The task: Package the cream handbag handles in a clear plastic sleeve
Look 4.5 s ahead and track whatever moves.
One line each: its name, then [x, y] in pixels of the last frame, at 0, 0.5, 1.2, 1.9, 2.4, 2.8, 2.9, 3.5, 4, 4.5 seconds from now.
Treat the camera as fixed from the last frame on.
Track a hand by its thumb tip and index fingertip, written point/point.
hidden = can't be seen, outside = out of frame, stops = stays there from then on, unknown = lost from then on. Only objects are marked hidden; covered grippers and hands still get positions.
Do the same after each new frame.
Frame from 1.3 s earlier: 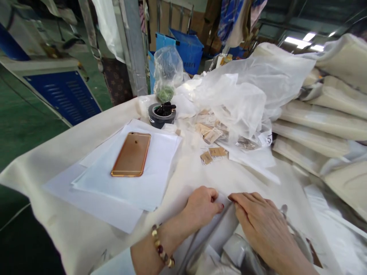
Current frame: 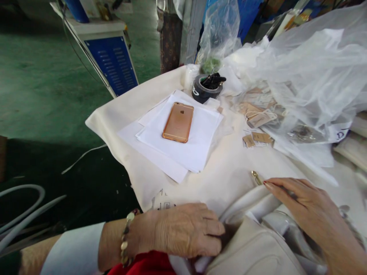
cream handbag with plastic-wrapped handles: [258, 251] [264, 255] [269, 263] [265, 261] outside outside outside outside outside outside
left hand: [213, 256]/[206, 255] [230, 229]/[224, 234] [236, 236]/[233, 246] [238, 229]/[233, 230] [243, 232]/[228, 230] unknown
right hand: [268, 185]/[262, 185] [269, 181]/[261, 185] [267, 181]/[261, 184] [265, 180]/[260, 183] [268, 179]/[261, 180] outside/[269, 248] outside/[271, 242] outside/[259, 247] outside unknown

